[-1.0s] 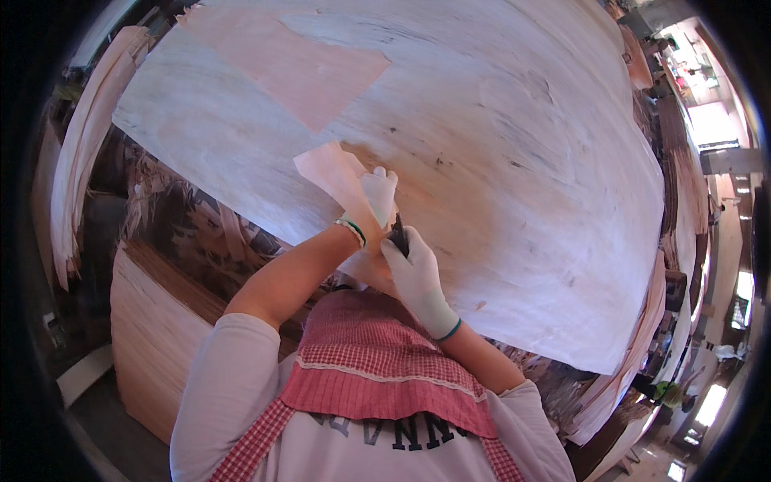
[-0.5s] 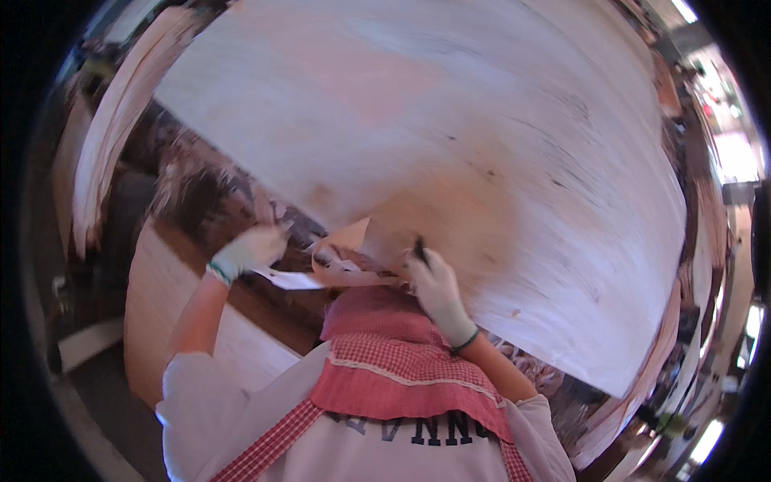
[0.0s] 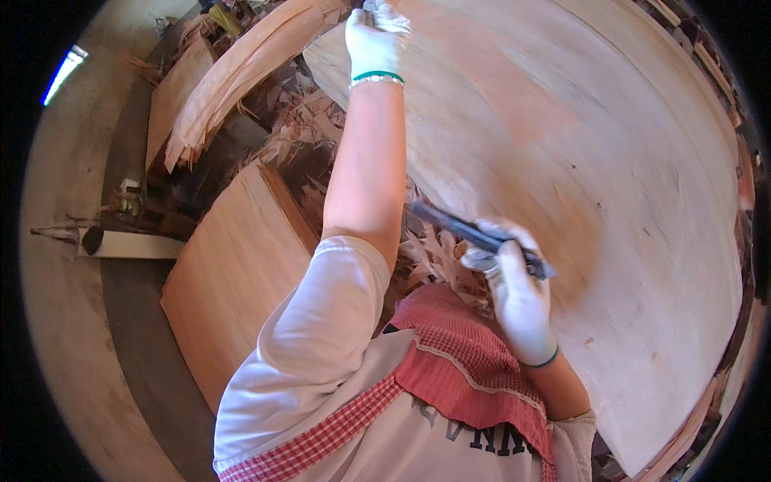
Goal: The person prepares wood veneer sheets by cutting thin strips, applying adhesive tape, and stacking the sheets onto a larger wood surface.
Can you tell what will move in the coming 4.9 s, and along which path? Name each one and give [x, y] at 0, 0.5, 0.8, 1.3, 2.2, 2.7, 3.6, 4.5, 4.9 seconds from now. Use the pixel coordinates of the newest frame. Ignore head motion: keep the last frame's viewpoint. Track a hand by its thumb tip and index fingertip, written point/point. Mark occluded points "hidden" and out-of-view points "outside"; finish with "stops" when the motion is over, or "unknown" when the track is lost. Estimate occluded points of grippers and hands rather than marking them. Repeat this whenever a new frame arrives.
black utility knife: [479, 237] [458, 246] [544, 139] outside [642, 76] [544, 217] [564, 235] [542, 362] hidden
large pale veneer sheet: [578, 181] [578, 181] [578, 181] [578, 181] [578, 181] [578, 181] [578, 181] [578, 181] [589, 146]
short white tape piece: hidden hidden hidden hidden [600, 7] [560, 177] [575, 198] [575, 181] [575, 181]
left hand: [368, 10]/[373, 9] outside outside outside [590, 0]/[597, 13] [544, 195]/[545, 199] [565, 201]/[576, 185] [474, 114]/[472, 100] [411, 129]/[414, 133]
right hand: [500, 247]/[483, 230] [476, 234]/[459, 233] [550, 118]/[535, 123] outside [629, 62]/[639, 64] [541, 206]/[560, 207] [565, 231]/[564, 238] [547, 352]/[541, 356] [581, 346]/[575, 345]

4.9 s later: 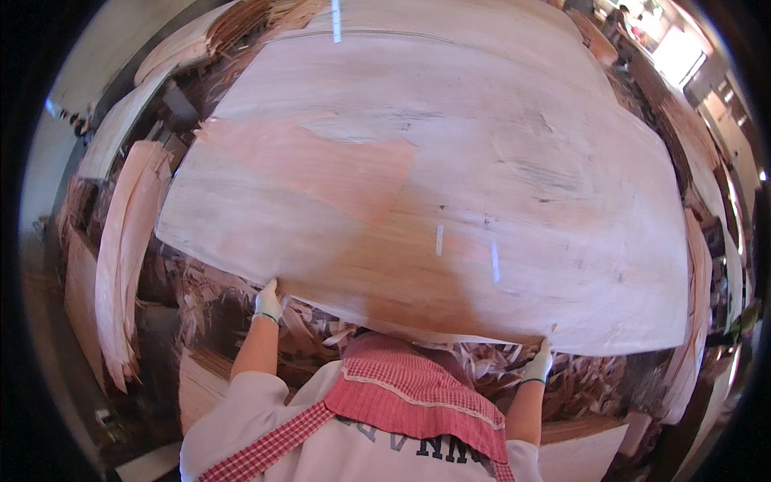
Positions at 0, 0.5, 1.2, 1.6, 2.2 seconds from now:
black utility knife: hidden hidden hidden [467, 327] [353, 295]
long pink veneer piece: [316, 163] [316, 163] [316, 163] [295, 255] [264, 237]
large pale veneer sheet: [434, 199] [416, 187] [412, 266] hidden hidden
left hand: [274, 276]/[279, 276] [271, 300]/[278, 298] [263, 340]/[268, 341] [269, 271]/[279, 276] [250, 264]/[259, 263]
right hand: [548, 339]/[543, 341] [561, 354]/[557, 357] [512, 389]/[509, 390] [459, 322]/[459, 324] [339, 266]/[342, 269]

